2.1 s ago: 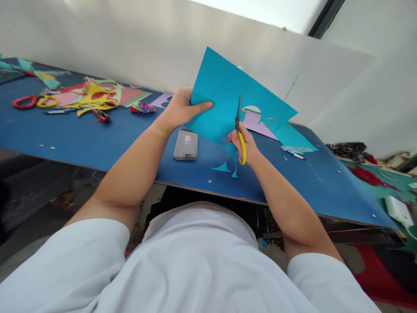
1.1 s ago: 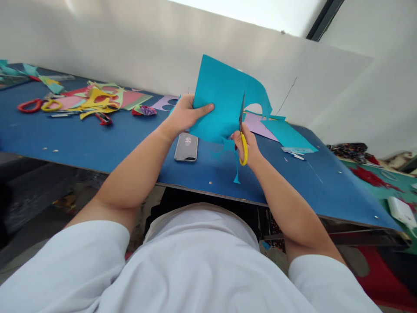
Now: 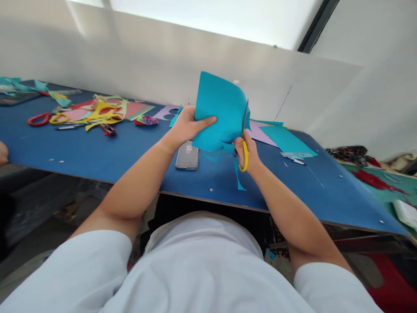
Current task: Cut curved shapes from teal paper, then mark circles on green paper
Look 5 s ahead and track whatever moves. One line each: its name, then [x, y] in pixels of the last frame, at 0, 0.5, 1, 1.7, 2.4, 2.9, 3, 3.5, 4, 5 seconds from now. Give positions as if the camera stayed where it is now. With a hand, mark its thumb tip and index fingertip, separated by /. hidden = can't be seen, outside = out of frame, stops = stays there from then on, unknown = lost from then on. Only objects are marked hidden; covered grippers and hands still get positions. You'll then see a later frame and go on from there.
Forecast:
scissors with yellow and red handles: [243, 136] [242, 135] [242, 136] [242, 136] [242, 135] [241, 136] [241, 136] [239, 136] [237, 137] [235, 139]
left hand: [221, 118]/[216, 118] [220, 119]/[215, 118] [218, 118]/[212, 119] [218, 117]/[211, 119] [218, 117]/[212, 117] [215, 117]/[211, 114] [214, 117]/[211, 111] [212, 117]/[210, 112] [211, 117]/[208, 113] [208, 121]/[205, 120]

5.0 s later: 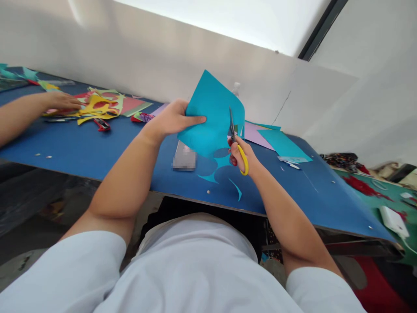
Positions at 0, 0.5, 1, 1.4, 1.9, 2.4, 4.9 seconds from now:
left hand: [208, 122]/[205, 120] [211, 129]/[207, 126] [210, 127]/[204, 125] [213, 129]/[204, 128] [211, 130]/[206, 127] stops

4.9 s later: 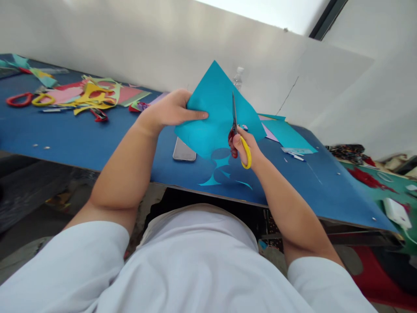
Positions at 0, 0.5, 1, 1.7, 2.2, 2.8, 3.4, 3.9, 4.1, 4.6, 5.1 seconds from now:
teal paper sheet with cutouts: [219, 108] [217, 108] [215, 110] [214, 111] [214, 110] [212, 111] [218, 103] [238, 95] [239, 97] [236, 93] [234, 91]
scissors with yellow and red handles: [235, 130] hidden hidden [232, 133] [232, 132] [232, 133] [240, 127] [256, 121] [254, 122] [251, 121] [247, 122]
left hand: [209, 120]/[206, 117] [207, 121]/[205, 118] [205, 122]/[204, 118] [203, 123]/[201, 120] [201, 121]/[199, 118] [201, 121]/[200, 116] [204, 112]/[202, 107] [220, 132]/[219, 125] [228, 118]/[224, 113] [222, 107]/[212, 113] [217, 107]/[202, 112]

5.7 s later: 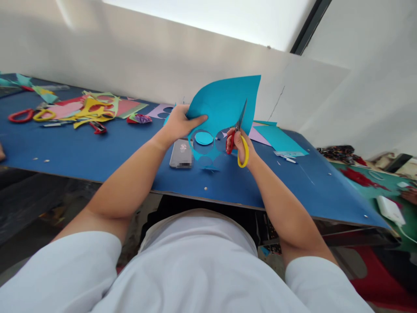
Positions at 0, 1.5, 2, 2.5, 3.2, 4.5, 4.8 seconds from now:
left hand: [208, 119]/[194, 121] [208, 121]/[201, 117] [207, 121]/[201, 117] [207, 120]/[200, 114] [205, 121]/[198, 113] [202, 120]/[199, 108] [203, 120]/[198, 107]

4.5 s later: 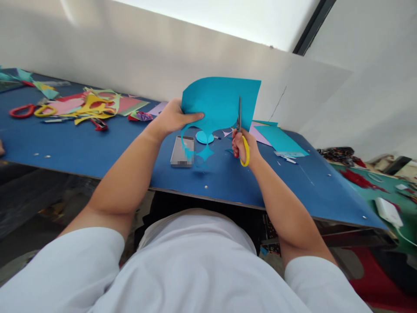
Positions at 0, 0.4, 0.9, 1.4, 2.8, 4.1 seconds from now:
left hand: [204, 119]/[201, 106] [204, 118]/[200, 106] [203, 118]/[200, 105] [202, 118]/[198, 106] [201, 107]/[196, 99] [217, 105]/[217, 126]

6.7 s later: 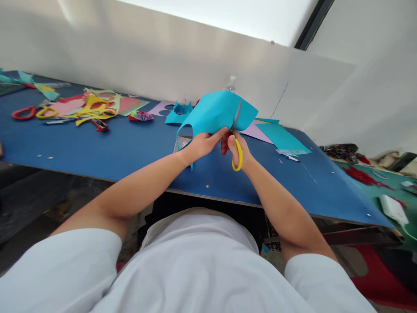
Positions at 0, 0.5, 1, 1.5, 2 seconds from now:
left hand: [230, 129]/[219, 145] [230, 129]/[221, 146] [232, 127]/[223, 146] [232, 124]/[220, 141] [226, 121]/[219, 139]

